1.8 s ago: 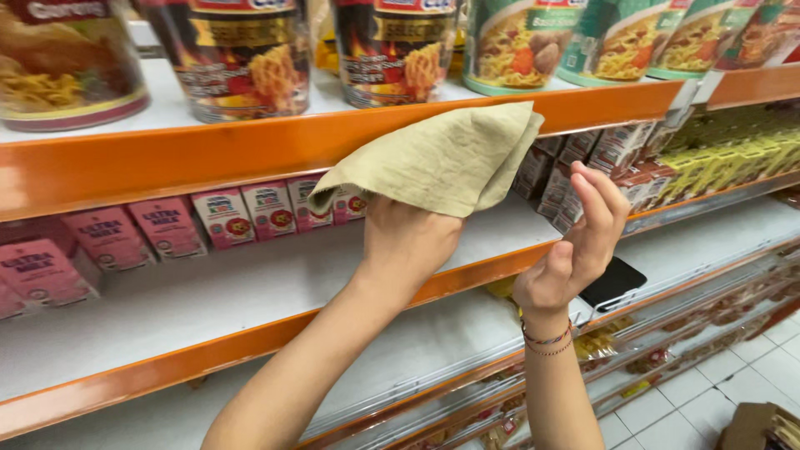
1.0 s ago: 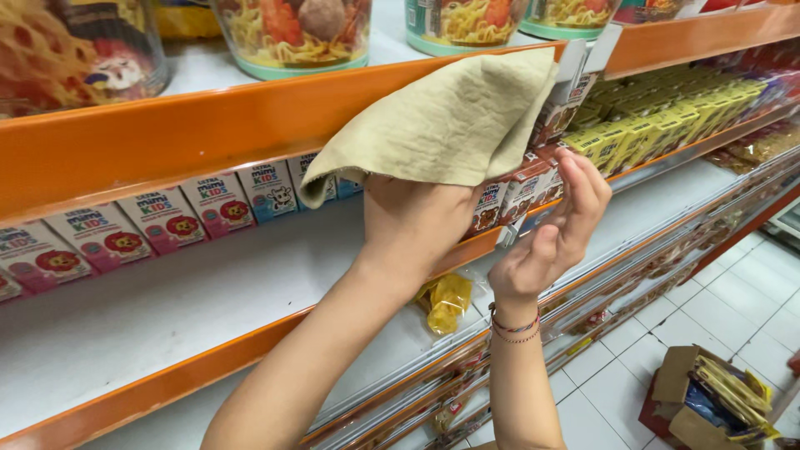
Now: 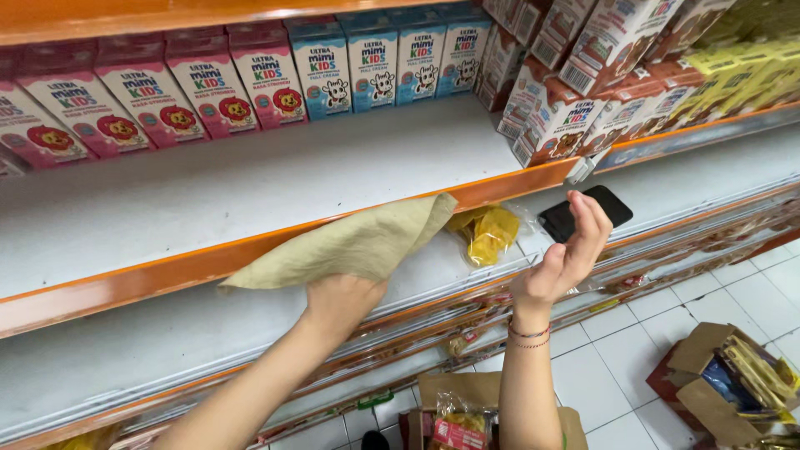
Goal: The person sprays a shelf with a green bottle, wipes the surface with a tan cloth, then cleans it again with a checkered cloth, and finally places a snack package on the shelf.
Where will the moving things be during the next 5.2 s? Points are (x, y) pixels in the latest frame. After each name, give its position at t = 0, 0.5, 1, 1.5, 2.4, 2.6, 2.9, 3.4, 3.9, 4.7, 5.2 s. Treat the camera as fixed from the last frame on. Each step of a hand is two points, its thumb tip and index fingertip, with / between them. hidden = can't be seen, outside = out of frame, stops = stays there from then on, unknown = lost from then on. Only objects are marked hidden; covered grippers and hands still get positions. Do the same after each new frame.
tan cloth: (350, 245) (524, 188) (204, 286) (360, 240) (35, 323) outside (32, 336) outside outside outside outside
left hand: (389, 254)/(397, 221) (508, 226)/(526, 204) (257, 286)/(241, 253) (365, 264)/(358, 239) (72, 332)/(37, 312) outside (68, 348)/(18, 325) outside outside outside outside
right hand: (560, 241)/(578, 195) (554, 242)/(573, 197) (451, 252)/(469, 205) (379, 282)/(397, 231) (100, 335)/(97, 279) (46, 349)/(40, 293) outside outside outside outside outside

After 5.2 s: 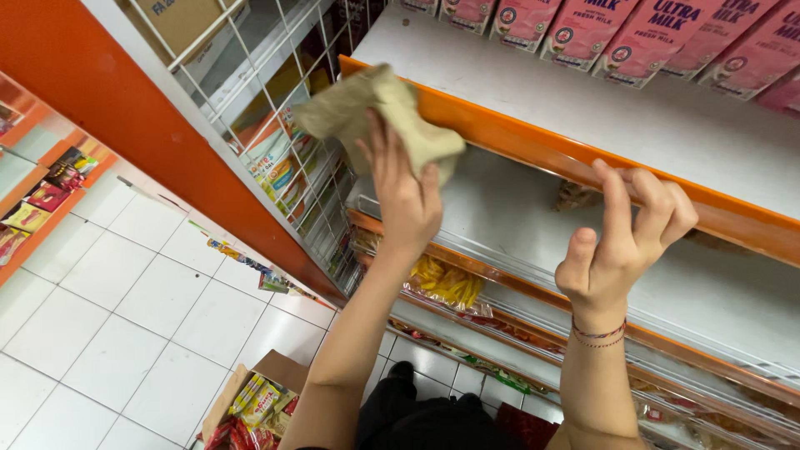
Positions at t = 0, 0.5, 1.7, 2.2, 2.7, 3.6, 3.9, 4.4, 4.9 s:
tan cloth: (379, 115) (552, 167) (320, 82) (421, 118) (588, 196) outside (700, 254) (677, 201) (707, 209)
left hand: (428, 159)/(392, 111) (551, 216)/(583, 179) (330, 109)/(319, 75) (486, 154)/(451, 99) (584, 216)/(655, 198) outside (676, 270)/(754, 254) (705, 232)/(717, 179) (740, 261)/(769, 211)
right hand: (581, 227)/(598, 167) (569, 241)/(585, 193) (576, 249)/(595, 190) (582, 235)/(603, 175) (786, 301)/outside outside outside outside outside

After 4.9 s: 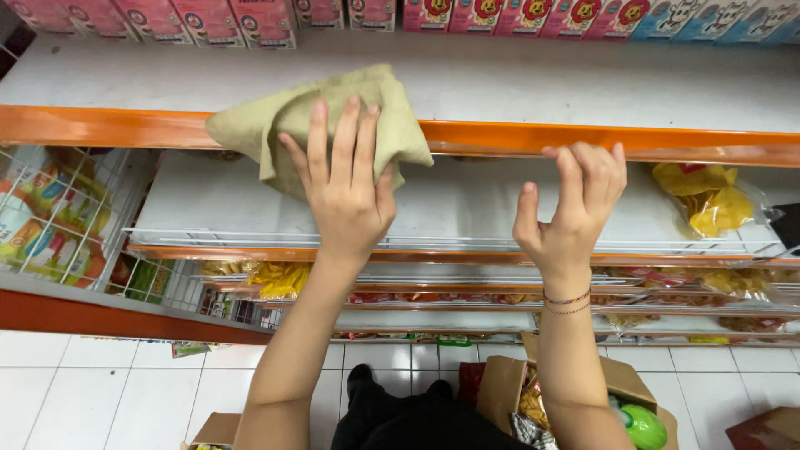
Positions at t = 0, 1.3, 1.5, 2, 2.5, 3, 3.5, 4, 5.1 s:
tan cloth: (328, 125) (691, 174) (749, 180) outside outside (713, 191) (738, 170) outside (335, 150)
left hand: (389, 159)/(370, 109) (760, 204)/(799, 154) outside outside outside (707, 230)/(756, 200) (750, 196)/outside outside (389, 161)/(323, 142)
right hand: (529, 184)/(549, 152) (789, 251)/outside outside outside outside outside outside outside (649, 204)/(667, 182)

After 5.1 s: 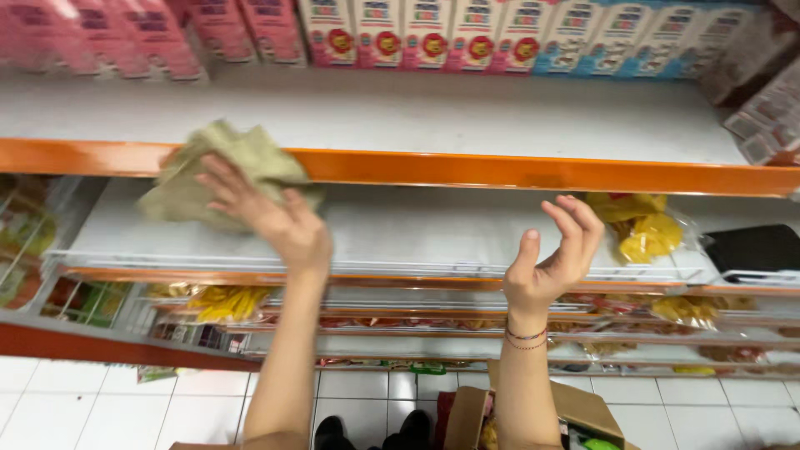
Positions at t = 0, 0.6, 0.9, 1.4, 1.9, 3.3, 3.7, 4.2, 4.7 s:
tan cloth: (231, 177) (107, 143) (131, 158) outside outside (116, 261) (107, 276) (188, 278) (223, 280)
left hand: (287, 188)/(221, 171) (149, 159)/(87, 119) (199, 175)/(147, 134) outside outside (152, 262)/(121, 259) (153, 287)/(115, 283) (199, 286)/(211, 266) (239, 293)/(242, 275)
right hand: (532, 228)/(545, 207) (272, 199)/(264, 150) (238, 197)/(234, 142) (234, 185)/(239, 133) (158, 195)/(159, 142) (246, 293)/(224, 273) (248, 298)/(229, 278) (251, 292)/(239, 271) (264, 294)/(263, 274)

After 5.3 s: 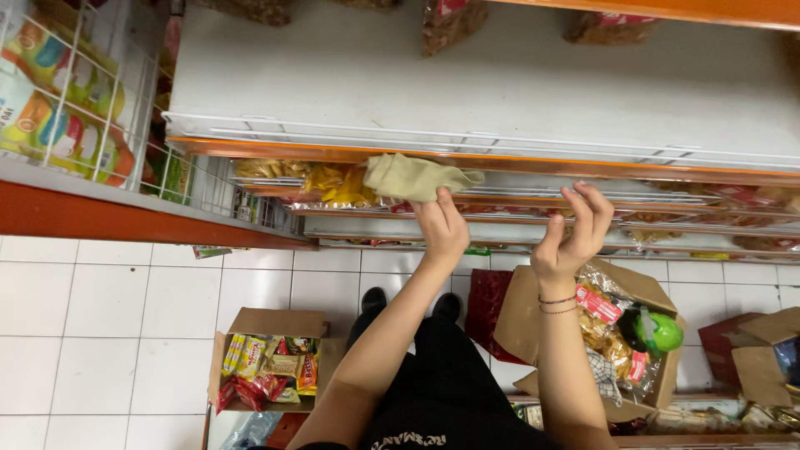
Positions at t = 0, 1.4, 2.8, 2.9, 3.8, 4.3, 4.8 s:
tan cloth: (416, 177) (508, 164) (529, 178) (566, 180) (760, 197) (769, 199) (739, 203)
left hand: (445, 191)/(448, 175) (529, 180)/(539, 165) (529, 199)/(559, 182) (569, 201)/(608, 186) (730, 226)/(761, 212) (739, 231)/(754, 218) (713, 231)/(741, 214)
right hand: (558, 211)/(565, 191) (694, 236)/(705, 216) (731, 231)/(750, 213) (742, 224)/(766, 204) outside (796, 266)/outside (782, 266)/outside

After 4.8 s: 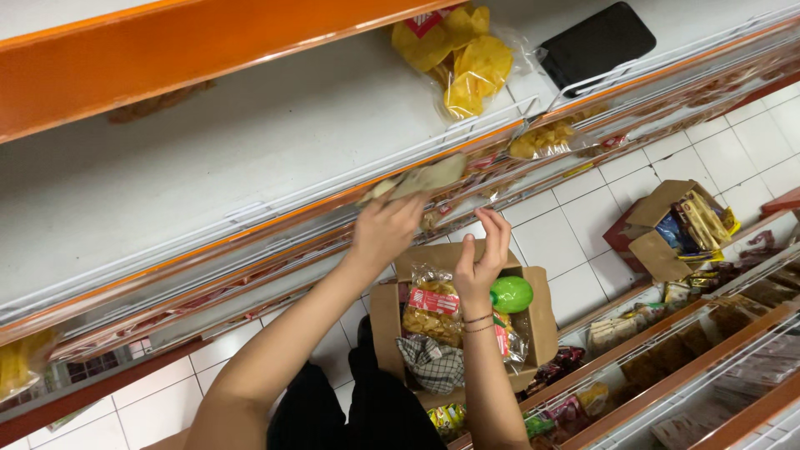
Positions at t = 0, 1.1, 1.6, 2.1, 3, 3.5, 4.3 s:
tan cloth: (419, 179) (344, 198) (168, 235) (132, 264) (370, 190) (496, 158) (555, 314)
left hand: (411, 216)/(424, 190) (349, 220)/(361, 198) (218, 239)/(206, 214) (179, 285)/(156, 259) (410, 214)/(410, 176) (522, 182)/(538, 151) (571, 293)/(591, 287)
right hand: (470, 234)/(477, 212) (402, 252)/(404, 226) (299, 256)/(294, 229) (271, 263)/(260, 235) (430, 247)/(442, 215) (528, 229)/(548, 205) (571, 318)/(575, 304)

